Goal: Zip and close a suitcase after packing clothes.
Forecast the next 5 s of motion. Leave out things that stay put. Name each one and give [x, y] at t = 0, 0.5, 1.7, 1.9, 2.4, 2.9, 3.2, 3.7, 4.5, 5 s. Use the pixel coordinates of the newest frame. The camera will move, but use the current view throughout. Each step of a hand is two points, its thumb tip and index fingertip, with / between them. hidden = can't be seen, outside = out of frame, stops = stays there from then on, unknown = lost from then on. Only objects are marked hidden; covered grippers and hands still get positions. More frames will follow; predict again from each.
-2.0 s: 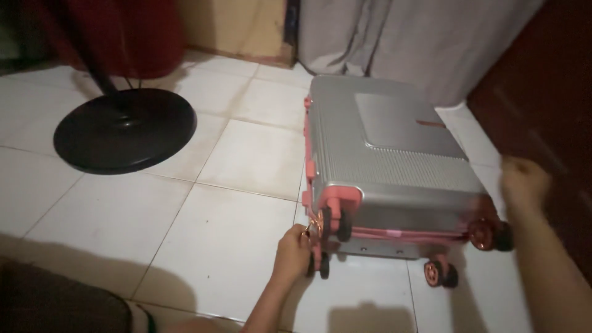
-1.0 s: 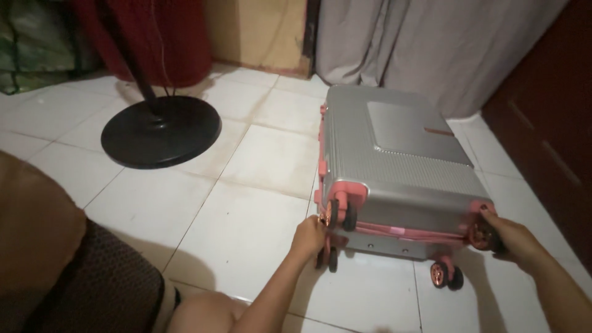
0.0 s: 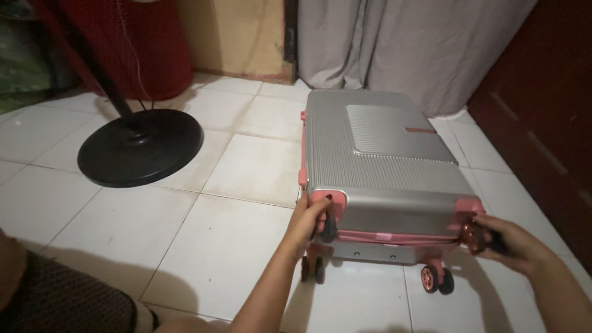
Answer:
left hand: [324, 199]/[324, 197] [309, 202]/[317, 201] [305, 233]/[304, 225] [323, 244]/[305, 230] [306, 236]/[309, 236] [310, 238]/[302, 230] [311, 245]/[306, 240] [312, 246]/[306, 231] [322, 250]/[323, 246] [292, 222]/[297, 214]
right hand: [478, 214]/[490, 235] [456, 215]/[467, 201] [377, 199]/[380, 174] [378, 199]/[380, 174] [377, 198]/[380, 175] [376, 199]/[379, 175] [376, 199]/[380, 176] [364, 227]/[377, 176] [361, 226]/[376, 177] [340, 259]/[345, 253]

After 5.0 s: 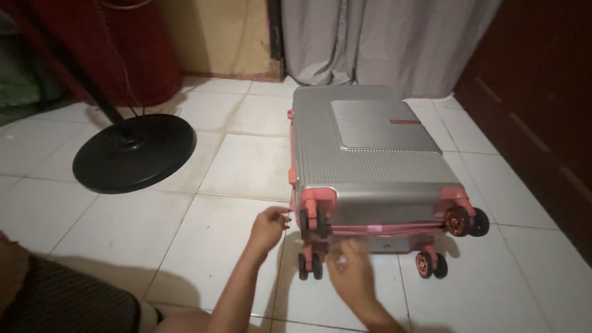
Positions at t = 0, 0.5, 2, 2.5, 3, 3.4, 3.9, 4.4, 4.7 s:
left hand: [283, 220]/[288, 211] [329, 237]/[302, 182] [316, 224]/[316, 181] [311, 225]/[315, 182] [307, 226]/[311, 186] [352, 258]/[352, 230] [345, 221]/[370, 198] [344, 225]/[370, 199] [362, 225]/[370, 192]
right hand: [331, 252]/[336, 246] [300, 232]/[299, 233] [314, 244]/[319, 238] [323, 243]/[321, 237] [357, 242]/[355, 249] [358, 240]/[356, 235] [377, 242]/[377, 250] [384, 245]/[383, 250] [374, 247]/[371, 250]

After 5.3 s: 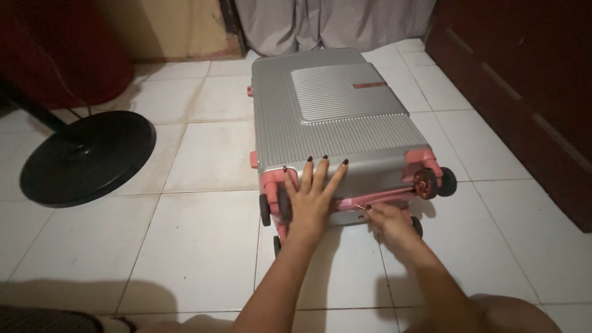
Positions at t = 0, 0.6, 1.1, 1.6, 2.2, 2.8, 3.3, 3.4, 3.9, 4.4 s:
left hand: [336, 202]/[342, 165] [325, 197]/[341, 166] [325, 193]/[343, 166] [328, 204]/[340, 167] [337, 205]/[346, 175] [345, 227]/[340, 210] [344, 224]/[345, 213] [344, 224]/[343, 211] [349, 220]/[345, 207] [365, 239]/[359, 201]
right hand: [369, 211]/[366, 217] [357, 215]/[359, 212] [367, 215]/[367, 209] [327, 226]/[329, 212] [347, 231]/[357, 206] [375, 226]/[383, 201] [391, 200]/[389, 198] [391, 197]/[391, 196] [423, 174]/[448, 171] [425, 172]/[452, 173]

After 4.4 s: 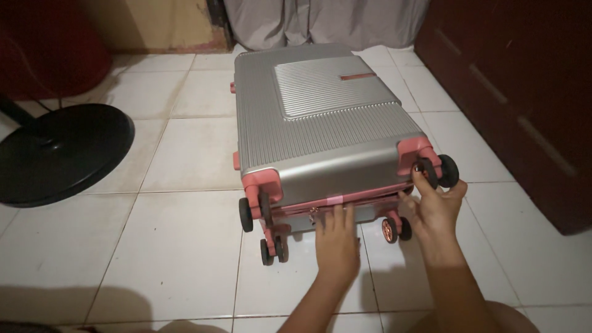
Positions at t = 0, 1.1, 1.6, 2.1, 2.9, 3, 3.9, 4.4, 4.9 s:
left hand: [355, 239]/[349, 201] [323, 236]/[316, 224] [303, 222]/[309, 215] [314, 202]/[295, 207] [311, 183]/[303, 202] [310, 183]/[301, 200] [422, 199]/[421, 159] [431, 204]/[442, 183] [421, 227]/[433, 206]
right hand: [416, 172]/[442, 172] [409, 185]/[427, 190] [313, 217]/[315, 217] [319, 213]/[320, 213] [341, 218]/[341, 213] [363, 214]/[363, 211] [381, 214]/[386, 204] [395, 215]/[398, 213] [418, 213]/[411, 210]

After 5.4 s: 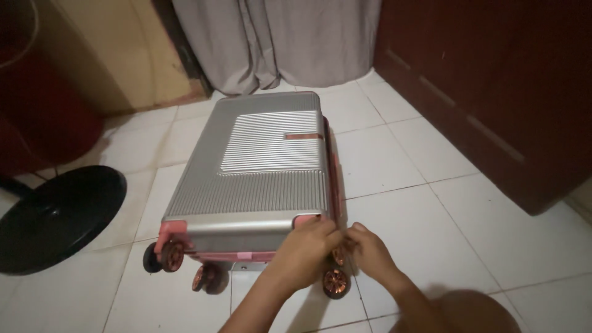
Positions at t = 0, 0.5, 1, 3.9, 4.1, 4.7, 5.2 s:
silver suitcase with pink trim: [258, 179] [258, 174] [250, 182] [301, 177] [299, 177] [266, 177] [264, 168]
left hand: [329, 259]/[338, 244] [337, 254]/[336, 247] [287, 303]/[290, 280] [177, 185]/[208, 201] [172, 179]/[194, 188] [274, 151]/[253, 136] [272, 155]/[253, 135]
right hand: [348, 242]/[345, 240] [348, 220]/[349, 219] [327, 231]/[324, 226] unknown

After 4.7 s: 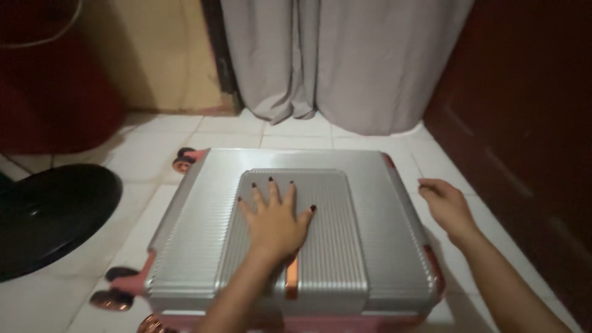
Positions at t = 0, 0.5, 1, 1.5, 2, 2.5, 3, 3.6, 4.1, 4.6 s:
silver suitcase with pink trim: [292, 236] [290, 223] stops
left hand: [310, 213]/[287, 187] [307, 214]/[287, 184] [299, 234]/[284, 198] [298, 227]/[283, 192] [298, 224]/[281, 193] [301, 225]/[283, 195] [303, 223]/[285, 192] [421, 215]/[398, 181] [438, 229]/[418, 193] [438, 231]/[418, 198]
right hand: [423, 188]/[419, 182] [378, 152]/[369, 158] [351, 157]/[343, 164] [363, 169]/[359, 177] [356, 167]/[351, 174] [360, 173]/[355, 180] [367, 163]/[362, 168] [378, 172]/[371, 173] [377, 169]/[368, 176] [375, 174]/[368, 175]

